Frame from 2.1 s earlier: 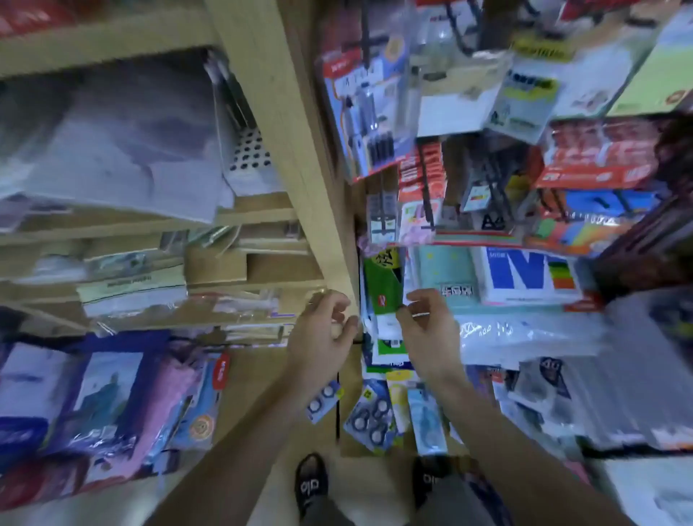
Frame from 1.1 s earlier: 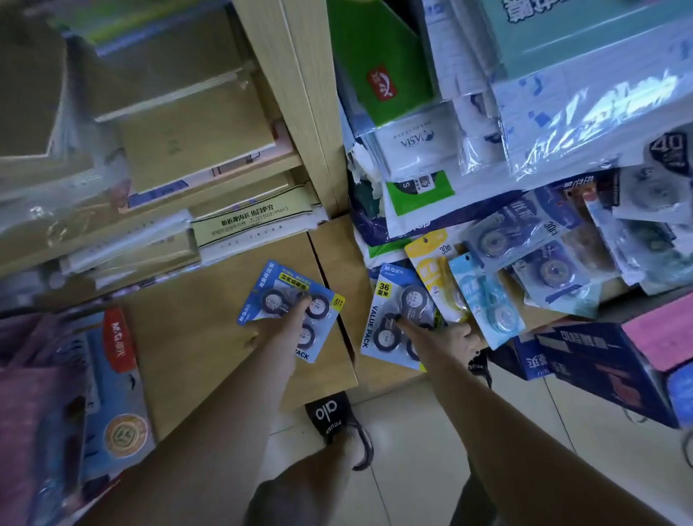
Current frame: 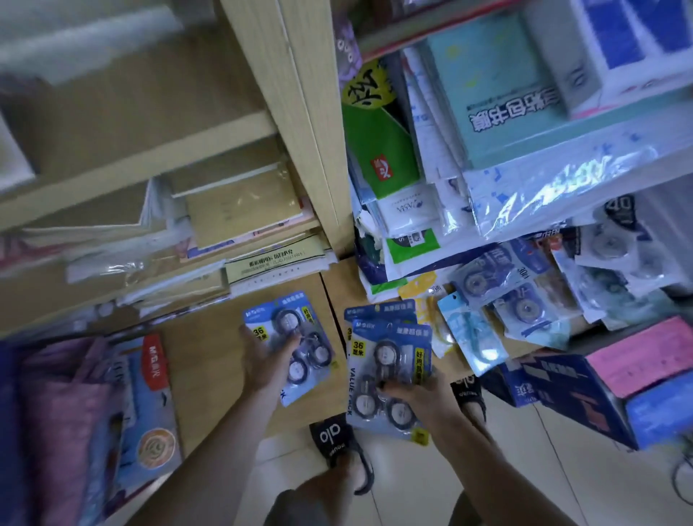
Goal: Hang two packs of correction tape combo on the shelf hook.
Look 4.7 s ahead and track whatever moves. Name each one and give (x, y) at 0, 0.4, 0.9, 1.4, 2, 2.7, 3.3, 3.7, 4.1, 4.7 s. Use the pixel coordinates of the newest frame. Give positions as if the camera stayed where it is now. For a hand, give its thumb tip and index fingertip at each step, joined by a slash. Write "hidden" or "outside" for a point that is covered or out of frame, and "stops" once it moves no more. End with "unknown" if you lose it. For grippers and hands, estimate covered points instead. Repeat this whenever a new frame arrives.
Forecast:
blue correction tape value pack: (290, 347) (338, 289) hidden hidden hidden hidden hidden hidden hidden hidden
blue correction tape value pack: (377, 316) (425, 206) hidden hidden hidden hidden hidden hidden hidden hidden
blue correction tape value pack: (388, 380) (493, 342) hidden hidden hidden hidden hidden hidden hidden hidden
left hand: (297, 331)/(253, 324) (368, 251)/(320, 201) unknown
right hand: (379, 396)/(385, 376) (487, 385)/(472, 346) unknown

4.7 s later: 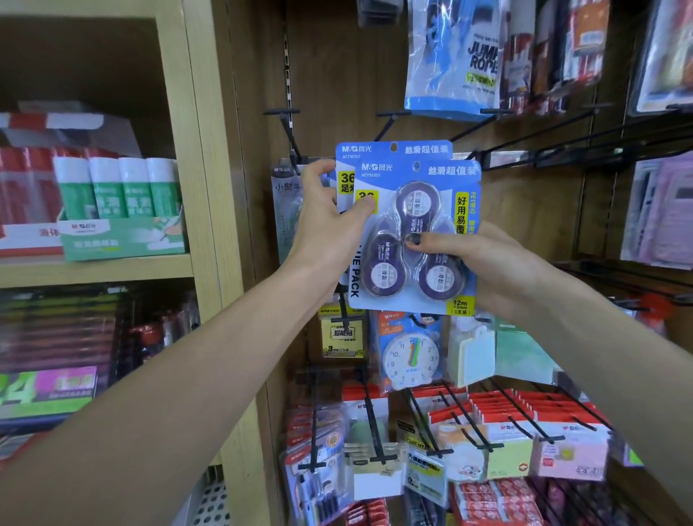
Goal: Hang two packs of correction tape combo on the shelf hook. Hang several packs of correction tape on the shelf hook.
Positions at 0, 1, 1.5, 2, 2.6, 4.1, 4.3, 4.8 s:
blue correction tape value pack: (374, 155) (366, 189) (370, 198) (370, 198) hidden hidden hidden hidden
blue correction tape value pack: (414, 237) (413, 248) (419, 254) (440, 245) (387, 215) (383, 233) (383, 233) hidden
left hand: (371, 202)/(347, 168) (369, 204)/(345, 172) (369, 213)/(344, 167) (398, 229)/(367, 215) (365, 199)/(359, 194) (379, 345)/(374, 328) (418, 503)/(416, 492) outside
right hand: (410, 247)/(401, 229) (412, 249)/(401, 237) (410, 259)/(409, 251) (425, 257)/(448, 224) (404, 233)/(421, 220) (459, 322)/(487, 309) (484, 450)/(508, 444) outside

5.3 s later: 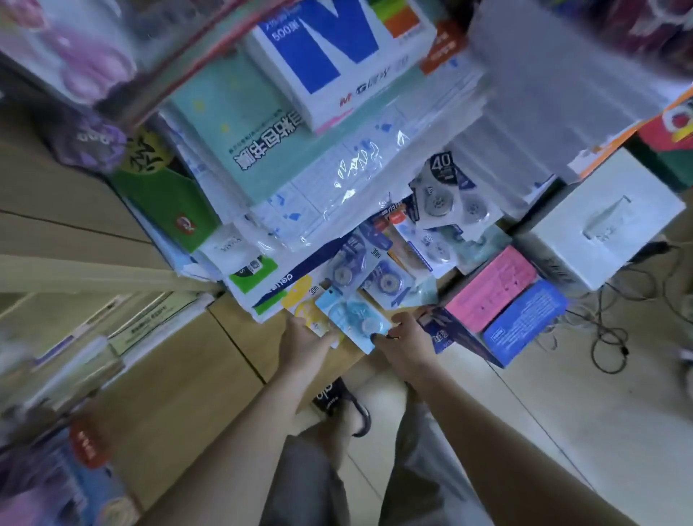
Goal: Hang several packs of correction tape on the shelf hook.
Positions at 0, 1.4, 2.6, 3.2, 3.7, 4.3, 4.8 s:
yellow correction tape pack: (307, 307) (299, 290) (314, 280) (313, 280) (309, 284) (174, 13) hidden
light blue correction tape pack: (353, 319) (323, 332) (341, 318) (336, 318) (329, 327) (217, 123) hidden
purple 30m correction tape pack: (355, 258) (355, 258) (358, 281) (352, 287) (372, 300) (355, 177) hidden
purple 30m correction tape pack: (388, 283) (379, 275) hidden (363, 267) (398, 313) hidden hidden
left hand: (335, 334)/(311, 329) (324, 317)/(309, 304) (344, 305)/(327, 301) (340, 307)/(324, 303) (337, 314)/(322, 309) (262, 146)/(258, 135) unknown
right hand: (373, 335)/(390, 319) (370, 279)/(387, 263) (369, 264)/(370, 249) (347, 285)/(370, 265) (383, 300)/(386, 283) (378, 170)/(368, 89) unknown

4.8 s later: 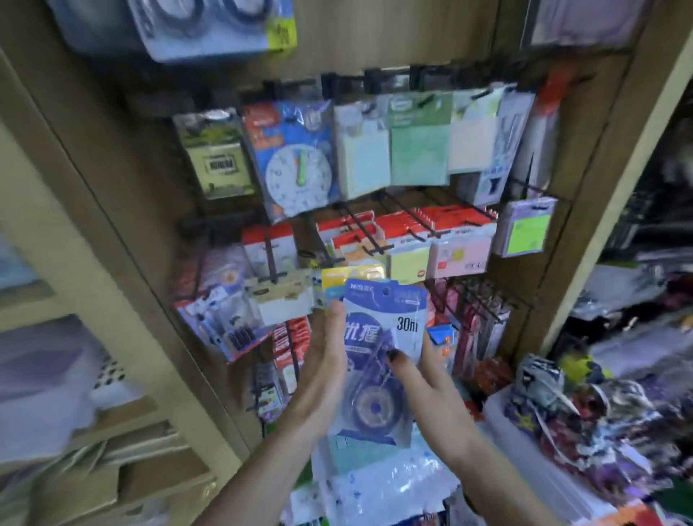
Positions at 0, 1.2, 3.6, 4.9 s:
yellow correction tape pack: (351, 275) outside outside hidden
light blue correction tape pack: (336, 293) outside outside outside
purple 30m correction tape pack: (379, 363) outside outside outside
purple 30m correction tape pack: hidden hidden (389, 50) outside
left hand: (340, 288)/(353, 294) outside outside outside
right hand: (385, 341)/(388, 302) outside outside outside

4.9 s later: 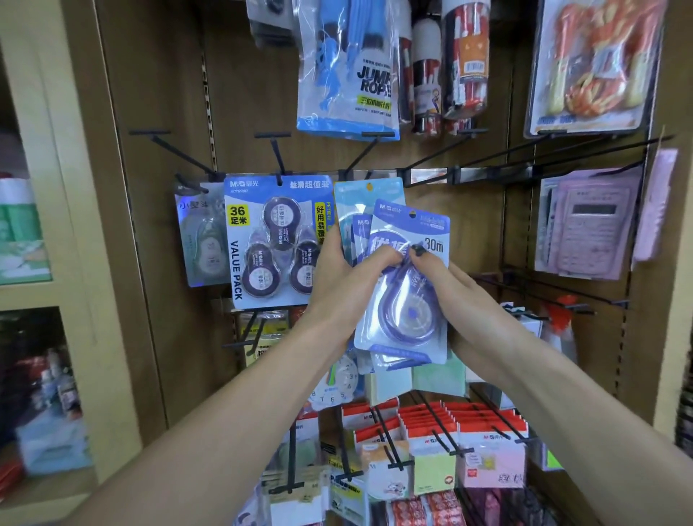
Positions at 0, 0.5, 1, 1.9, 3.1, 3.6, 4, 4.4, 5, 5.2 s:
light blue correction tape pack: (363, 206) (368, 202) (361, 198) (375, 193) (352, 198) (354, 218) (354, 218) hidden hidden hidden
purple 30m correction tape pack: (404, 282) (406, 281) (413, 266) (414, 269) (386, 229) (409, 250) (420, 257) (406, 275) (410, 269) (409, 261)
purple 30m correction tape pack: (364, 233) (398, 363) (377, 221) (380, 222) (386, 266) (409, 309) (413, 334) (371, 226) (376, 224) (375, 218)
purple 30m correction tape pack: hidden hidden (363, 232) (365, 232) (382, 286) (365, 223) (371, 231) (360, 205) (362, 203) (360, 197)
left hand: (399, 259)/(380, 233) (397, 254)/(386, 233) (416, 239)/(374, 220) (392, 238)/(356, 193) (374, 215)/(383, 238) (388, 231)/(401, 255) (407, 238)/(386, 252) (386, 260)/(371, 244) (389, 261)/(374, 225) (387, 254)/(375, 218)
right hand: (405, 251)/(388, 258) (415, 264)/(397, 263) (403, 255)/(401, 232) (400, 256)/(404, 235) (374, 215)/(371, 230) (394, 237)/(384, 244) (409, 251)/(400, 241) (397, 269)/(386, 254) (399, 263)/(397, 249) (400, 255)/(397, 240)

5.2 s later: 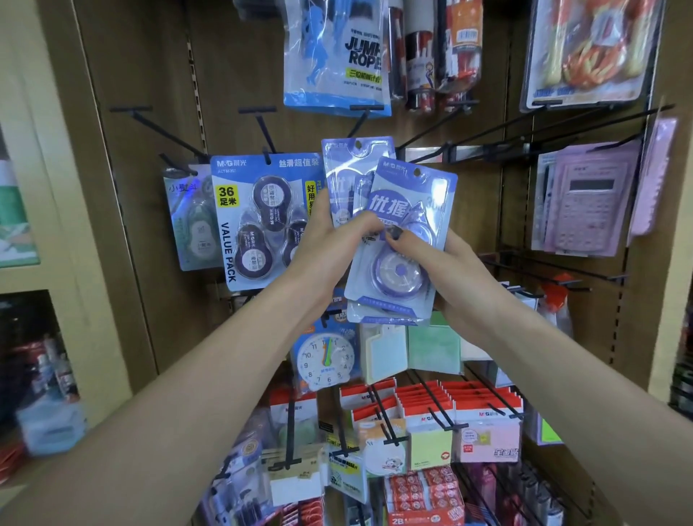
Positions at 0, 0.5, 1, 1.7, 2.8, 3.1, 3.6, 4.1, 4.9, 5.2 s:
purple 30m correction tape pack: (401, 239) (404, 234) (381, 220) (406, 239) (392, 244) (390, 236) (379, 225) (385, 236) (368, 210) (366, 204)
purple 30m correction tape pack: (365, 195) (373, 196) (372, 266) (365, 226) (350, 194) (350, 189) (342, 196) (344, 196) hidden hidden
purple 30m correction tape pack: (350, 174) (348, 189) (341, 192) (346, 198) hidden hidden hidden hidden hidden hidden
left hand: (378, 232)/(366, 196) (388, 221)/(349, 195) (369, 222)/(364, 233) (393, 249)/(383, 249) (362, 263)/(357, 225) (364, 251)/(359, 216) (374, 220)/(355, 218) (370, 255)/(361, 252) (361, 250)/(345, 243) (359, 241)/(343, 236)
right hand: (390, 232)/(388, 218) (386, 220)/(379, 222) (360, 209)/(360, 221) (397, 232)/(379, 237) (380, 246)/(386, 224) (381, 233)/(383, 216) (362, 219)/(361, 225) (368, 230)/(368, 232) (378, 236)/(382, 218) (377, 230)/(381, 215)

